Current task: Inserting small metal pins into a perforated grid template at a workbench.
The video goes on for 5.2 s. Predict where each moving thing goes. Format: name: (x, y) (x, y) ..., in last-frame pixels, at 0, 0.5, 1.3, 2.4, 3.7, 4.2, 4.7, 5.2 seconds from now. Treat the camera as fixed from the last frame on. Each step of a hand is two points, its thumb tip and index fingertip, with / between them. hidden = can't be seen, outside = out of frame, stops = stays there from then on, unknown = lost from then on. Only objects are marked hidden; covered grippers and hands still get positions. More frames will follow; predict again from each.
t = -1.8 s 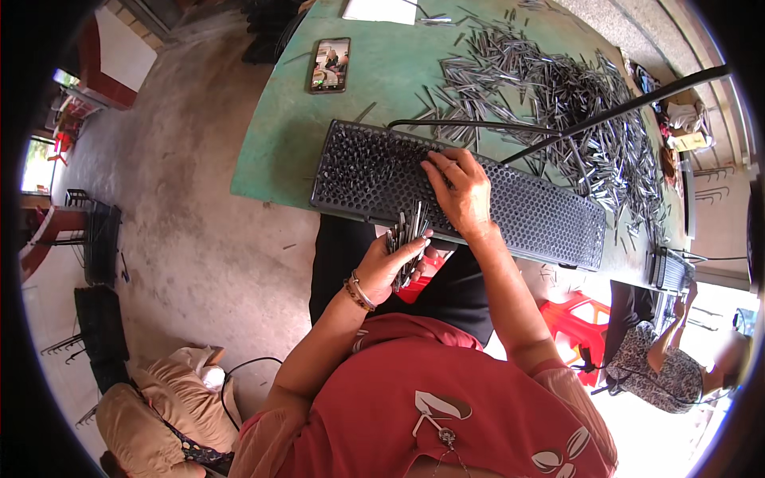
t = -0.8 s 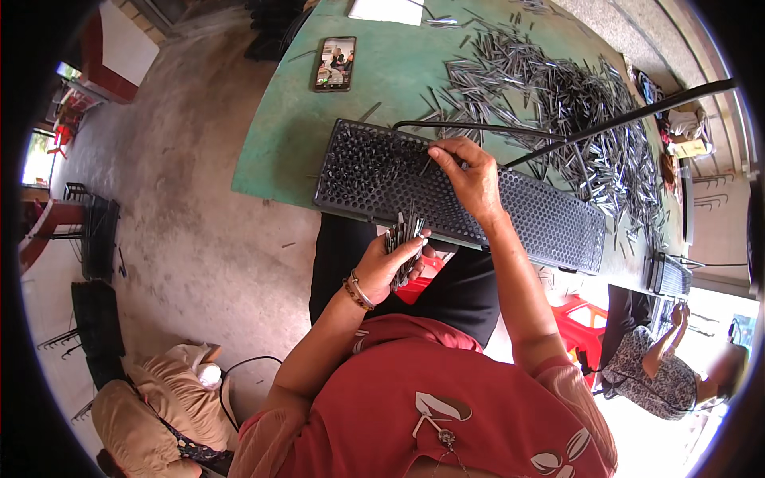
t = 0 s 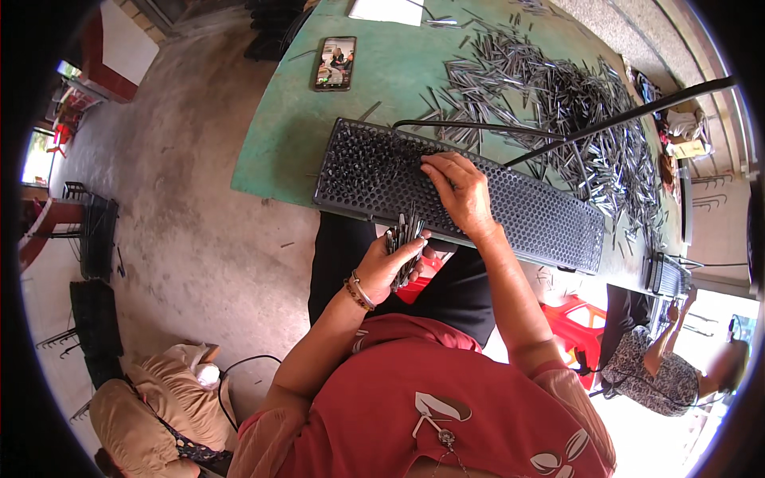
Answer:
bundle of metal pins: (404, 249) (407, 247) (400, 245) (398, 248) (403, 247) (404, 249) (404, 255) (390, 233)
left hand: (418, 242)/(428, 237) (421, 243)/(429, 237) (416, 237)/(424, 234) (417, 242)/(425, 237) (423, 245)/(428, 240) (422, 247)/(433, 247) (422, 253)/(429, 250) (409, 236)/(415, 229)
right hand: (429, 170)/(429, 158) (429, 171)/(431, 156) (426, 154)/(428, 144) (407, 170)/(405, 156) (398, 116)/(397, 102) (362, 77)/(352, 77) (364, 56)/(364, 38) (392, 176)/(394, 167)

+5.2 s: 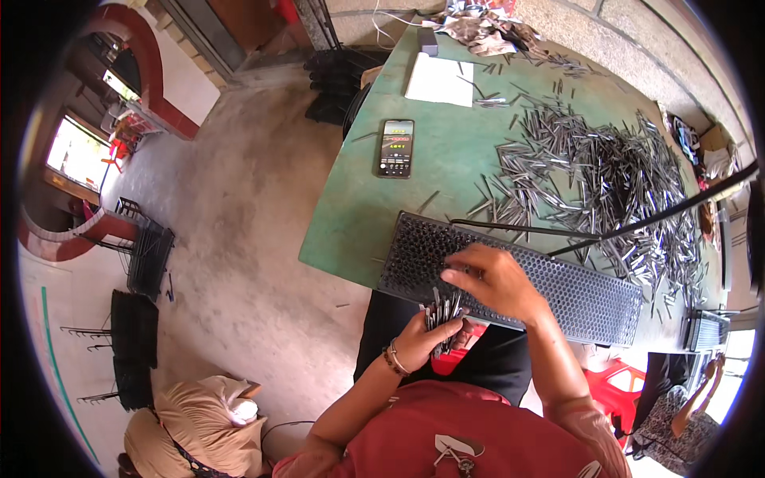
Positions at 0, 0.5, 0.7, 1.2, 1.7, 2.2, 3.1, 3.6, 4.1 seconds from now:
bundle of metal pins: (443, 319) (470, 333) (472, 337) (476, 335) (473, 335) (471, 328) (470, 327) (467, 323) (471, 318)
thin metal pin: hidden hidden hidden hidden (509, 302) (492, 320) (518, 278) (491, 317) (497, 312)
left hand: (460, 323)/(465, 316) (484, 342)/(491, 337) (485, 345)/(491, 340) (491, 344)/(500, 337) (488, 334)/(493, 331) (485, 323)/(490, 324) (486, 325)/(490, 322) (485, 318)/(485, 317) (490, 317)/(487, 315)
right hand: (449, 276)/(451, 265) (479, 305)/(478, 300) (480, 311)/(479, 304) (490, 304)/(488, 301) (527, 285)/(525, 281) (503, 307)/(504, 297) (531, 273)/(535, 261) (500, 306)/(503, 290) (507, 302)/(504, 293)

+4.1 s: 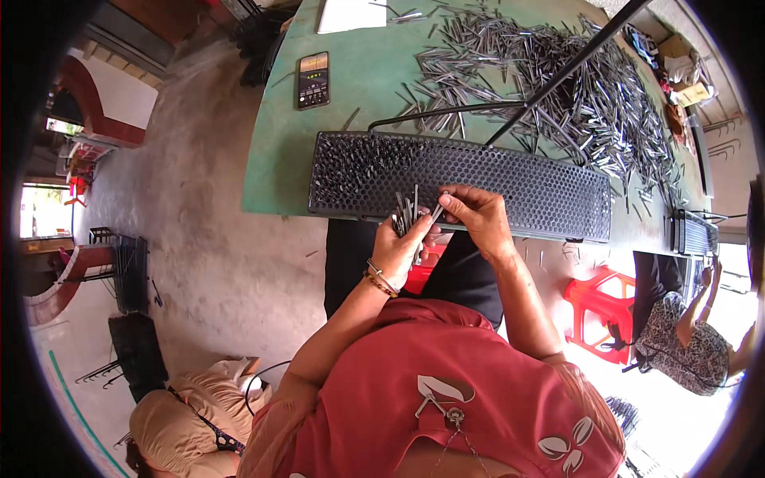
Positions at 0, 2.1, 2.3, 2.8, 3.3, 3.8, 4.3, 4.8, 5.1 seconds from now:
bundle of metal pins: (409, 223) (416, 244) (418, 244) (420, 244) (423, 238) (421, 242) (419, 239) (416, 234) (413, 234)
left hand: (428, 218)/(428, 218) (435, 231)/(438, 237) (434, 233)/(440, 235) (435, 236)/(442, 233) (440, 236)/(447, 230) (438, 232)/(445, 233) (432, 229)/(442, 227) (433, 226)/(440, 218) (430, 226)/(436, 214)
right hand: (443, 199)/(441, 192) (451, 141)/(448, 128) (449, 143)/(446, 130) (445, 149)/(444, 137) (432, 204)/(430, 207) (449, 142)/(449, 136) (430, 149)/(431, 136) (441, 189)/(436, 193) (439, 189)/(436, 190)

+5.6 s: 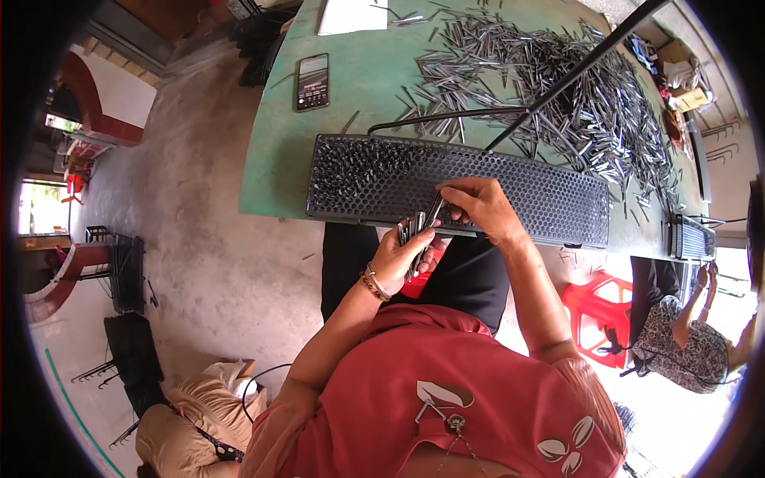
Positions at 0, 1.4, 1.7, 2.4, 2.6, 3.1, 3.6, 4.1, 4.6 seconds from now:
thin metal pin: (435, 210) (432, 209) (440, 185) hidden hidden hidden hidden hidden hidden
left hand: (430, 231)/(435, 225) (430, 230)/(438, 224) (434, 234)/(442, 228) (437, 244)/(442, 239) (435, 243)/(441, 239) (436, 246)/(443, 241) (439, 248)/(446, 244) (437, 246)/(444, 241) (439, 244)/(446, 237)
right hand: (447, 192)/(440, 190) (439, 183)/(441, 177) (445, 172)/(446, 167) (441, 148)/(439, 136) (439, 149)/(439, 137) (436, 153)/(433, 137) (435, 158)/(432, 142) (434, 158)/(434, 141) (432, 201)/(431, 202)

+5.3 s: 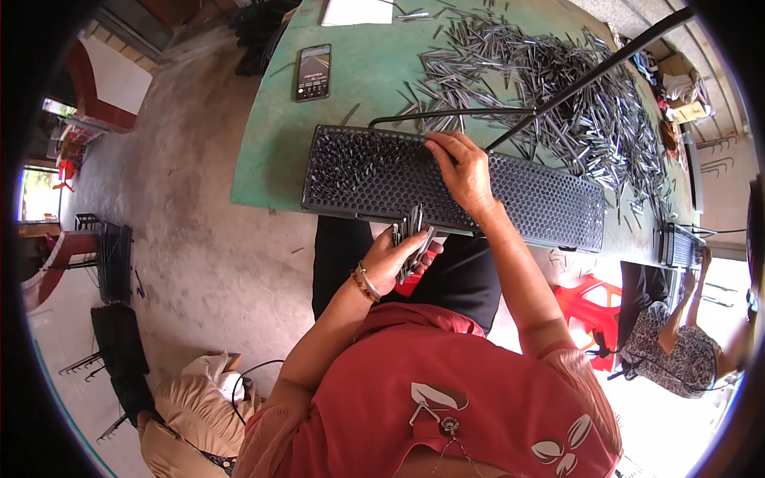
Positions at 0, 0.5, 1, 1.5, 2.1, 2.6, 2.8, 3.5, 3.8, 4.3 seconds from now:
bundle of metal pins: (411, 243) (404, 230) (408, 229) (407, 229) (401, 235) (406, 237) (406, 237) (403, 241) (400, 241) (393, 231)
left hand: (423, 232)/(429, 234) (418, 220)/(427, 221) (421, 223)/(428, 223) (422, 227)/(426, 228) (412, 225)/(418, 225) (422, 231)/(426, 232) (419, 231)/(424, 231) (415, 231)/(422, 231) (412, 232)/(419, 233) (403, 222)/(412, 218)
right hand: (433, 147)/(433, 136) (426, 203)/(431, 205) (435, 198)/(433, 199) (431, 194)/(431, 195) (437, 159)/(438, 152) (421, 157)/(422, 145) (418, 160)/(420, 148) (413, 154)/(414, 144) (393, 165)/(394, 153) (413, 199)/(413, 193)

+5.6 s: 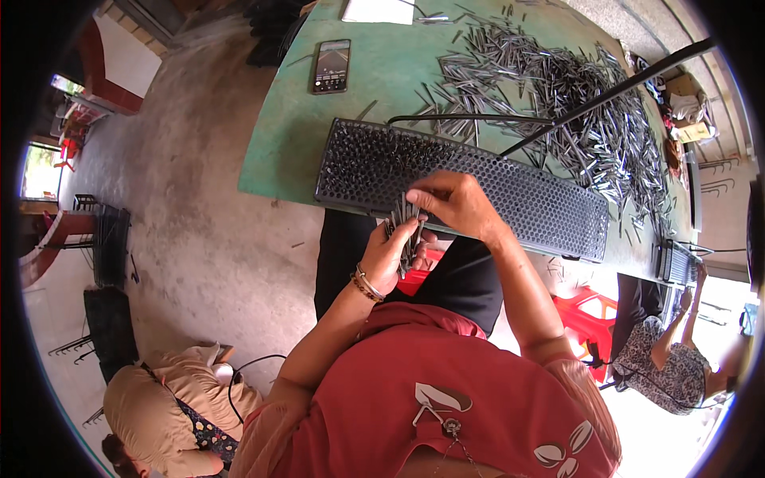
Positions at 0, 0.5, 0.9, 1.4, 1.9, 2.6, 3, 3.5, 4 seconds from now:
thin metal pin: (410, 209) (392, 170) hidden hidden hidden hidden hidden hidden hidden
thin metal pin: hidden hidden hidden hidden hidden (420, 225) (423, 174) (424, 174) (419, 217)
left hand: (413, 221)/(424, 219) (413, 227)/(423, 226) (412, 227)/(423, 226) (417, 232)/(427, 232) (419, 232)/(427, 228) (425, 237)/(432, 224) (423, 232)/(431, 225) (410, 223)/(421, 223) (413, 223)/(417, 229)
right hand: (415, 193)/(416, 184) (406, 158)/(409, 150) (400, 163)/(402, 154) (403, 173)/(401, 159) (408, 171)/(405, 158) (408, 202)/(410, 201) (430, 157)/(433, 155) (430, 159)/(432, 156) (417, 199)/(419, 202)

